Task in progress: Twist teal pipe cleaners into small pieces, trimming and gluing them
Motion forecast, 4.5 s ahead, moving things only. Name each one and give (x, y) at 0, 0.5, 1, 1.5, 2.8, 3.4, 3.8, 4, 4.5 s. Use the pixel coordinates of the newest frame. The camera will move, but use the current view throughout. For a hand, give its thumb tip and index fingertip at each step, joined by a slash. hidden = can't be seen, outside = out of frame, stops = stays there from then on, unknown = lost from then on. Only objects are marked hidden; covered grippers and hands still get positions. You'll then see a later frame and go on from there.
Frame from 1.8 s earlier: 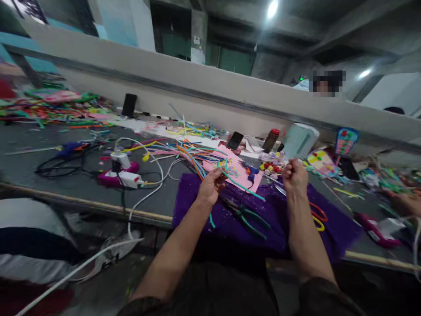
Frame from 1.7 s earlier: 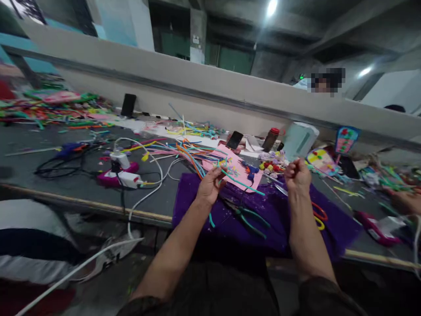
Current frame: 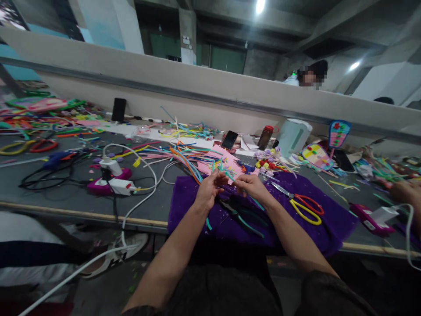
long teal pipe cleaner: (208, 223) (208, 223) (208, 223) (208, 223) (208, 223) (212, 190) (227, 180) (238, 185) (212, 207)
short teal pipe cleaner: (245, 192) (244, 194) (233, 183) (250, 159) (244, 157) hidden hidden hidden hidden
small twisted pipe cleaner piece with teal stem: (220, 174) (219, 172) (218, 169) (218, 167) (217, 167) (212, 168) (208, 173) (211, 172) (228, 170)
left hand: (218, 170)/(224, 174) (227, 176)/(226, 181) (223, 174)/(222, 175) (225, 175)/(223, 171) (218, 172)/(216, 170) (208, 170)/(208, 168) (204, 167)/(204, 167) (213, 162)/(214, 163) (233, 176)/(229, 180)
right hand: (235, 183)/(235, 189) (232, 185)/(234, 191) (236, 184)/(236, 189) (257, 163)/(257, 165) (253, 160)/(251, 160) (221, 162)/(226, 168) (235, 145)/(239, 151) (246, 147)/(247, 152) (239, 163)/(235, 167)

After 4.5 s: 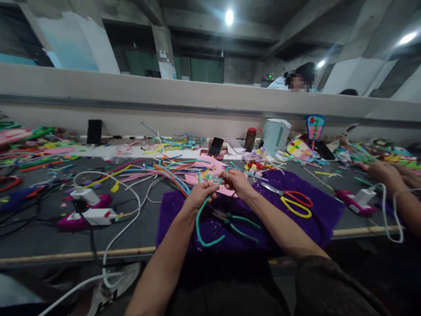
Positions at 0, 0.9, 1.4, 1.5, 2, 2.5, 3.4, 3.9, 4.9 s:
long teal pipe cleaner: (198, 224) (170, 226) (196, 218) (195, 221) (196, 220) (199, 217) stops
right hand: (224, 171)/(221, 176) (227, 179)/(222, 177) (227, 183)/(220, 180) (224, 186)/(217, 179) (222, 191)/(213, 184) (224, 192)/(213, 183) (228, 178)/(229, 180) (225, 181)/(225, 176) (223, 184)/(222, 184)

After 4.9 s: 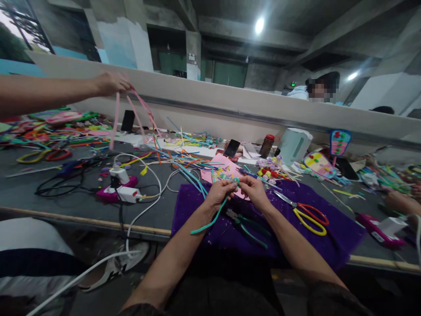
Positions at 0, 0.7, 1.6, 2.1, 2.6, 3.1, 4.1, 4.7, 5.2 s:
long teal pipe cleaner: (220, 210) (218, 212) (219, 212) (242, 225) (240, 225) (242, 220) (242, 195) (239, 223) (237, 221)
small twisted pipe cleaner piece with teal stem: (234, 181) (231, 184) (235, 185) (234, 183) (235, 183) (235, 182) (218, 173) (234, 183) (235, 184)
left hand: (238, 185)/(237, 187) (237, 190)/(235, 193) (239, 190)/(237, 192) (241, 187)/(242, 190) (240, 185)/(240, 188) (239, 193)/(241, 187) (225, 176)/(223, 178) (239, 191)/(237, 193) (239, 186)/(239, 191)

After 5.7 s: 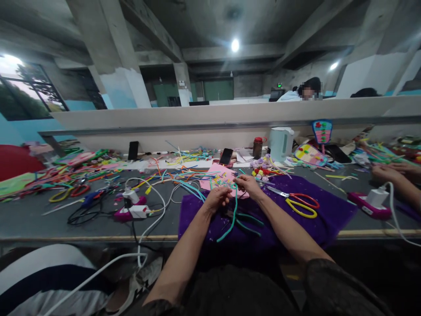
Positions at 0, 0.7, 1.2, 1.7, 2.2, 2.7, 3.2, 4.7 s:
long teal pipe cleaner: (234, 215) (244, 219) (247, 217) (242, 216) (239, 216) (254, 208) (247, 211) (228, 216)
small twisted pipe cleaner piece with teal stem: (232, 185) (229, 185) (230, 186) (224, 184) (223, 184) (225, 187) (222, 182) (224, 184)
left hand: (230, 189)/(232, 192) (232, 192)/(230, 193) (233, 193)/(231, 194) (229, 187)/(227, 188) (227, 187)/(224, 187) (226, 186)/(225, 187) (225, 185)/(225, 182) (229, 188)/(228, 192)
right hand: (235, 180)/(236, 183) (230, 185)/(233, 187) (232, 181)/(236, 185) (228, 186)/(228, 188) (227, 193)/(225, 189) (231, 188)/(231, 190) (225, 188)/(226, 189) (230, 185)/(230, 187)

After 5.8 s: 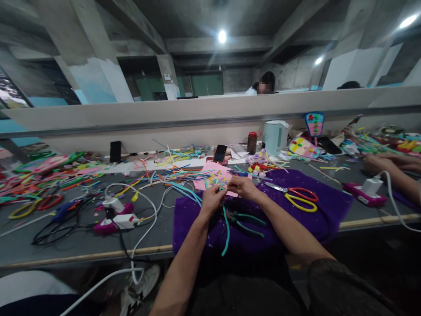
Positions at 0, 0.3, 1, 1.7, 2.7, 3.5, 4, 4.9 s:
long teal pipe cleaner: (227, 223) (226, 225) (228, 216) (229, 219) (226, 221) (223, 223) (224, 221) (227, 212)
right hand: (228, 189)/(228, 190) (228, 187)/(228, 188) (234, 177)/(234, 174) (227, 186)/(229, 190) (229, 181)/(230, 183) (226, 189)/(231, 193) (227, 187)/(231, 191) (230, 179)/(228, 183)

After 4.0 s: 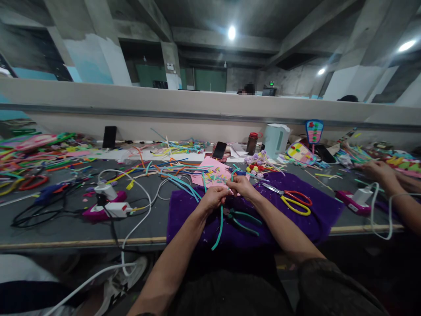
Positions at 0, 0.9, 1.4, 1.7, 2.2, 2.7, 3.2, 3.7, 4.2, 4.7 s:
long teal pipe cleaner: (221, 218) (224, 208) (228, 192) (238, 181) (248, 180) (248, 203) (241, 214) (198, 221) (203, 222) (226, 222)
small twisted pipe cleaner piece with teal stem: (224, 187) (220, 182) (223, 191) (227, 195) (227, 195) (218, 181) (217, 182) (221, 185) (224, 185) (220, 182)
left hand: (231, 191)/(229, 197) (223, 183)/(225, 186) (231, 188)/(232, 193) (234, 194)/(235, 198) (235, 195)/(234, 200) (223, 184)/(224, 183) (221, 186)/(221, 189) (225, 190)/(223, 195) (226, 188)/(224, 191) (224, 184)/(222, 185)
right hand: (226, 184)/(230, 188) (231, 176)/(228, 180) (234, 174)/(235, 176) (244, 167)/(244, 170) (257, 161)/(258, 165) (226, 183)/(230, 190) (229, 185)/(223, 181) (229, 190)/(223, 188) (229, 188)/(226, 188) (226, 185)/(221, 183)

